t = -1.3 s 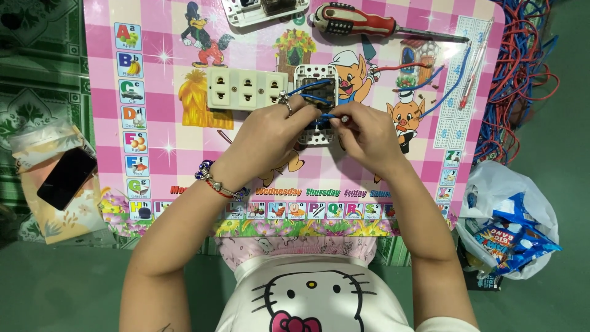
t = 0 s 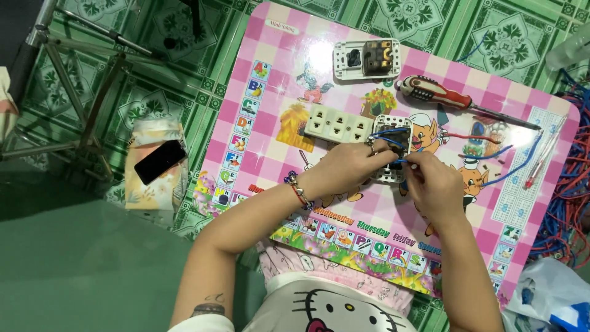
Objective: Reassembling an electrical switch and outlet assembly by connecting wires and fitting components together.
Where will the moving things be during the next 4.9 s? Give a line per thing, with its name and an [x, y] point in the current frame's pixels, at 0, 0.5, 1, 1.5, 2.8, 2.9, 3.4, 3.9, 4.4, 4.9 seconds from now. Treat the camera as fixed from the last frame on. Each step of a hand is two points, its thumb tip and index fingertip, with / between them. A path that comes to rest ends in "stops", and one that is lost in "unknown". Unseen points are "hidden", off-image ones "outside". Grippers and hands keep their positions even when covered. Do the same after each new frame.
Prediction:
left hand: [376, 161]/[395, 156] [380, 168]/[397, 161] [380, 164]/[398, 160] [384, 164]/[395, 161] [384, 166]/[394, 164] [384, 166]/[394, 164] [382, 168]/[394, 167] [381, 165]/[392, 163] [380, 162]/[399, 159] [388, 164]/[390, 168]
right hand: [408, 163]/[406, 159] [410, 168]/[407, 161] [412, 167]/[409, 164] [411, 166]/[408, 164] [411, 168]/[407, 166] [411, 168]/[407, 166] [415, 173]/[409, 173] [410, 174]/[408, 171] [404, 169]/[405, 168] [407, 165]/[404, 166]

